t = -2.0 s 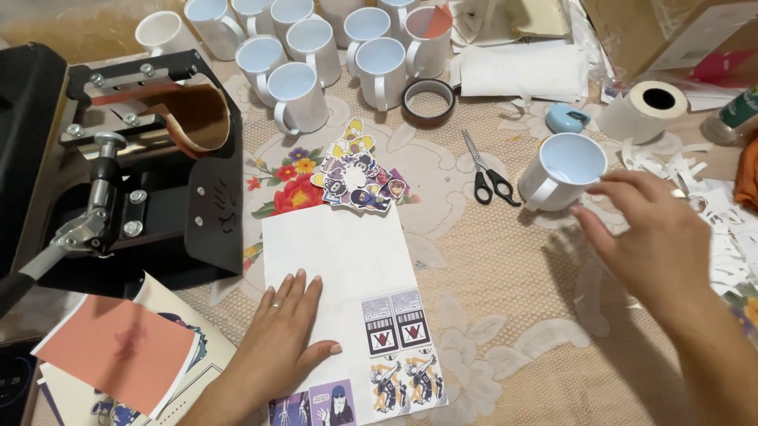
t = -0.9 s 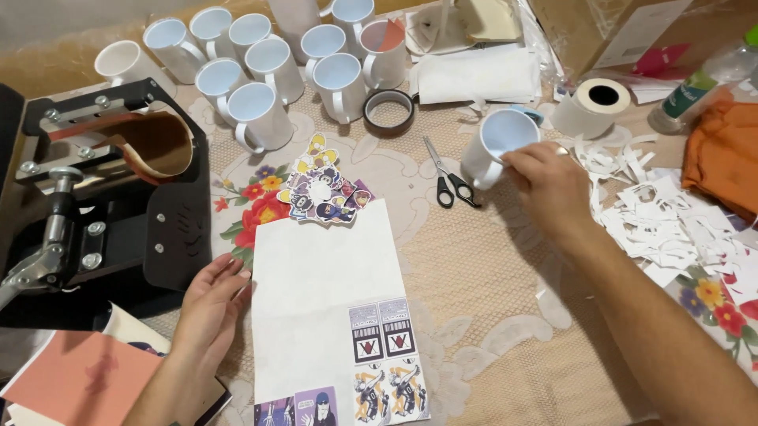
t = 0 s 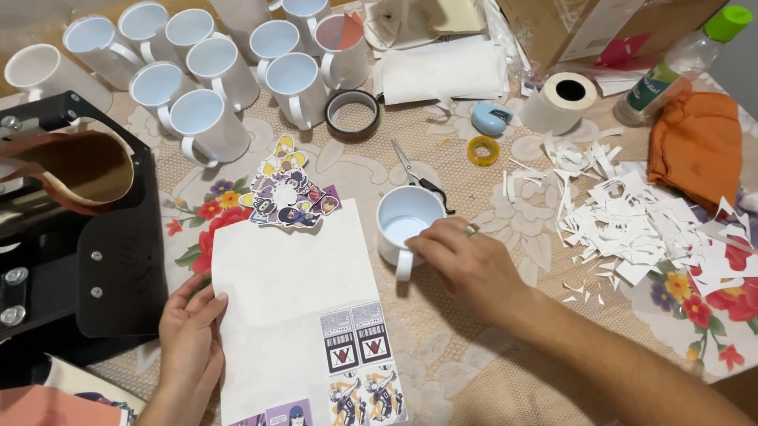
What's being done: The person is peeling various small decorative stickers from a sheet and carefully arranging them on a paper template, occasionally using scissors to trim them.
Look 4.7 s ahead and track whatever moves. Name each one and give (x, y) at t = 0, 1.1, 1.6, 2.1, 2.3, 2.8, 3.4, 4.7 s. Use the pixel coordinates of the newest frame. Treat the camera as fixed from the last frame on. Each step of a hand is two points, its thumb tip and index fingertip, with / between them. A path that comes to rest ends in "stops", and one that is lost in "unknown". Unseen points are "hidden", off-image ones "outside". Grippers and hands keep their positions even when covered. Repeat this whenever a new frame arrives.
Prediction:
white mug with pale blue interior: (410, 227) (369, 154) stops
curled white paper strip: hidden hidden hidden hidden (552, 144) (579, 126) (546, 152) (343, 345)
left hand: (224, 298)/(205, 276) (222, 310)/(197, 283) (205, 315)/(184, 285) (195, 320)/(173, 289) (198, 320)/(177, 289) (198, 327)/(183, 294) (211, 334)/(199, 300) (287, 371)/(286, 336)
right hand: (434, 255)/(412, 241) (540, 146)/(551, 151) (559, 146)/(563, 150) (549, 145)/(562, 152) (539, 151)/(556, 156) (581, 118)/(589, 112) (542, 153)/(555, 147) (363, 315)/(362, 341)

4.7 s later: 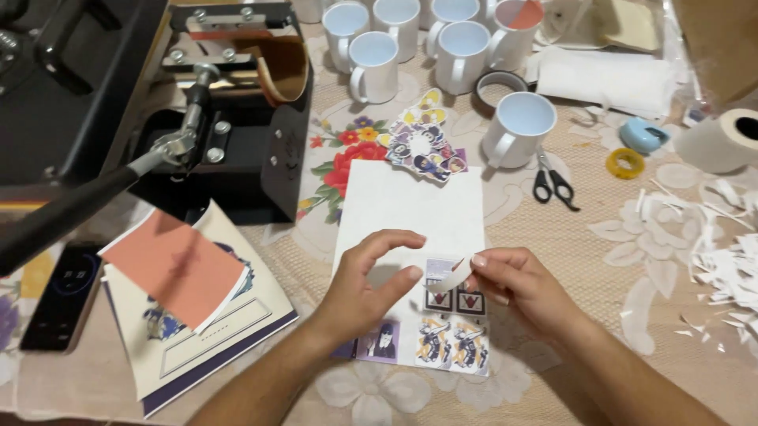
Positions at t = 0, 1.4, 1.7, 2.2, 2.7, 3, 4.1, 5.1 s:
black-handled scissors: (548, 179) (543, 163) (561, 186) (590, 191) (488, 277) (461, 292) (442, 303) (539, 243)
curled white paper strip: (450, 279) (386, 269) (386, 273) (387, 272) (388, 260) (382, 251) (385, 242) (468, 185)
left hand: (419, 269)/(421, 244) (397, 267)/(403, 268) (400, 267)/(407, 270) (401, 269)/(406, 272) (402, 264)/(409, 265) (397, 262)/(406, 259) (395, 262)/(405, 245) (383, 244)/(386, 245)
right hand: (479, 259)/(467, 283) (540, 174)/(552, 173) (561, 202)/(577, 181) (585, 221)/(606, 203) (479, 295)/(478, 261) (443, 336)/(449, 310) (441, 339)/(438, 321) (530, 274)/(528, 251)

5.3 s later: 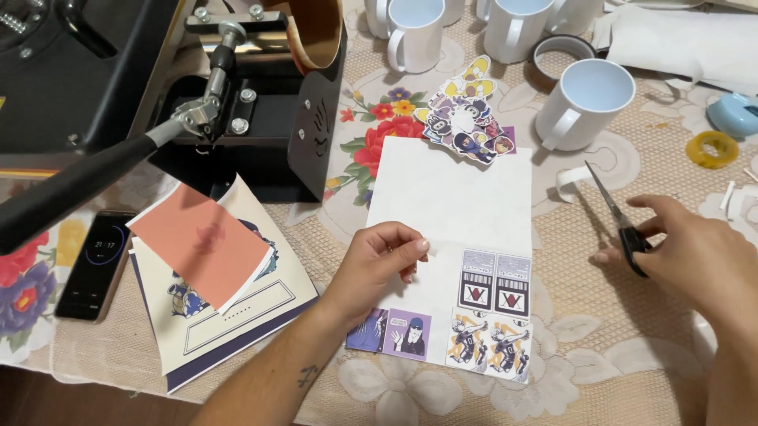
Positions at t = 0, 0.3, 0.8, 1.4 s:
black-handled scissors: (621, 222) (621, 217) (624, 225) (645, 239)
tiny white piece of adhesive paper: (426, 251) (428, 252) (454, 257) (499, 254)
left hand: (428, 246)/(425, 249) (427, 247)/(425, 252) (456, 250)/(453, 256) (499, 242)/(492, 245)
right hand: (597, 252)/(634, 205) (594, 243)/(643, 230) (596, 249)/(652, 238) (499, 272)/(495, 269)

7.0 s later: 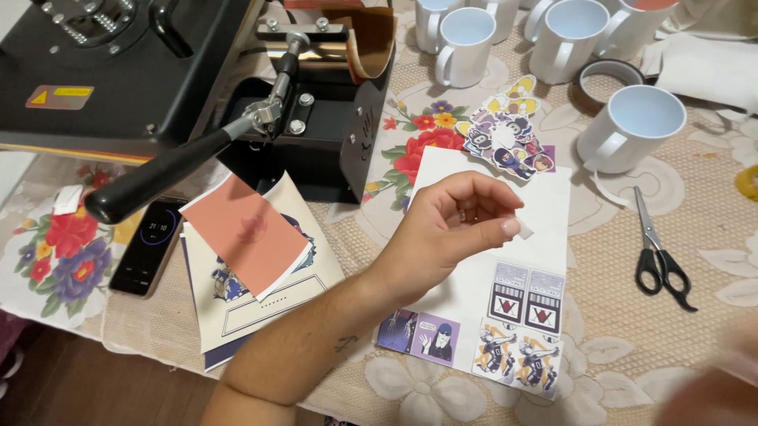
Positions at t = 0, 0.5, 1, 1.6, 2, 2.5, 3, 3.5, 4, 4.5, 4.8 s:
tiny white piece of adhesive paper: (523, 231) (529, 256) (531, 265) (546, 267) (546, 270) (534, 264) (546, 276) (537, 309) (529, 337) (532, 330) (537, 326)
left hand: (517, 227)/(516, 205) (527, 254)/(523, 233) (528, 259)/(524, 237) (538, 268)/(545, 258) (536, 269)/(538, 265) (521, 258)/(527, 256) (535, 276)/(539, 277) (543, 366)/(535, 347) (523, 340)/(523, 328) (527, 342)/(532, 330) (530, 336)/(535, 320)
right hand: (728, 341)/(683, 314) (544, 268)/(539, 267) (537, 271)/(533, 279) (548, 270)/(548, 281) (547, 272)/(545, 283) (550, 276)/(547, 286) outside (698, 246)/(691, 245) (537, 347)/(523, 337) (526, 334)/(529, 339) (534, 327)/(541, 337)

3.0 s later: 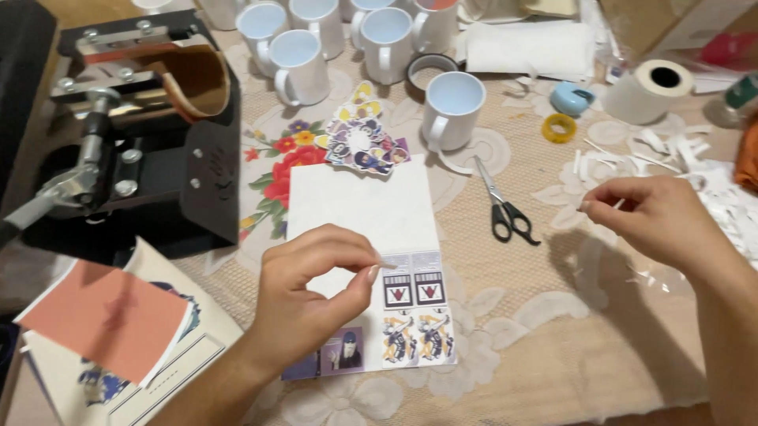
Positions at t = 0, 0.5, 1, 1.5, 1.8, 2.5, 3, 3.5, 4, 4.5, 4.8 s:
tiny white piece of adhesive paper: (386, 263) (395, 293) (403, 320) (398, 314) (402, 309) (398, 310) (395, 310) (387, 311) (387, 304) (402, 304) (425, 251)
left hand: (377, 266)/(380, 267) (394, 348)/(388, 332) (378, 329)/(380, 318) (372, 332)/(379, 317) (370, 326)/(379, 308) (366, 327)/(380, 308) (389, 317)/(386, 307) (385, 309)/(367, 289) (382, 304)/(352, 273) (383, 300)/(361, 270) (344, 245)/(335, 242)
right hand: (586, 208)/(585, 215) (514, 193)/(510, 194) (424, 324)/(413, 318) (409, 316)/(413, 319) (415, 307)/(423, 314) (410, 306)/(421, 313) (402, 308)/(401, 308) (392, 306)/(394, 306) (403, 317)/(397, 301) (423, 310)/(415, 300) (436, 257)/(434, 255)

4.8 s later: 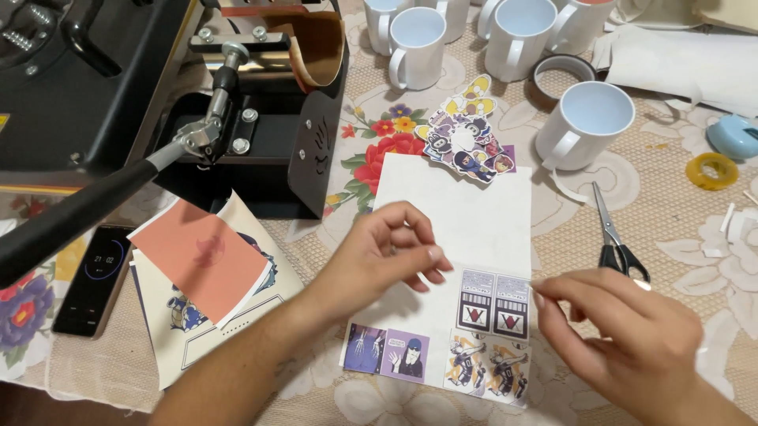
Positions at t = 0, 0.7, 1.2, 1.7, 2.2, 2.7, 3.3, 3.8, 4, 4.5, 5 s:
tiny white piece of adhesive paper: (532, 285) (525, 269) (515, 270) (515, 267) (514, 268) (511, 263) (511, 255) (512, 248) (539, 239) (665, 208) hidden
red patterned rectangular sticker: hidden hidden hidden hidden hidden (504, 132) (469, 171) (466, 285) (488, 278) (590, 258) (588, 262)
left hand: (442, 254)/(433, 247) (441, 128)/(450, 134) (461, 153)/(460, 139) (483, 137)/(493, 118) (481, 163)/(494, 149) (498, 130)/(510, 124) (451, 160)/(450, 144) (451, 287)/(445, 277) (476, 314)/(464, 282) (435, 178)/(456, 163) (472, 96)/(465, 83)
right hand: (544, 294)/(543, 292) (530, 283)/(524, 270) (522, 276)/(515, 270) (526, 272)/(514, 268) (525, 272)/(514, 270) (524, 270)/(512, 265) (524, 265)/(513, 257) (492, 308)/(512, 251) (518, 291)/(538, 243) (621, 267)/(660, 213) (579, 275)/(616, 237)

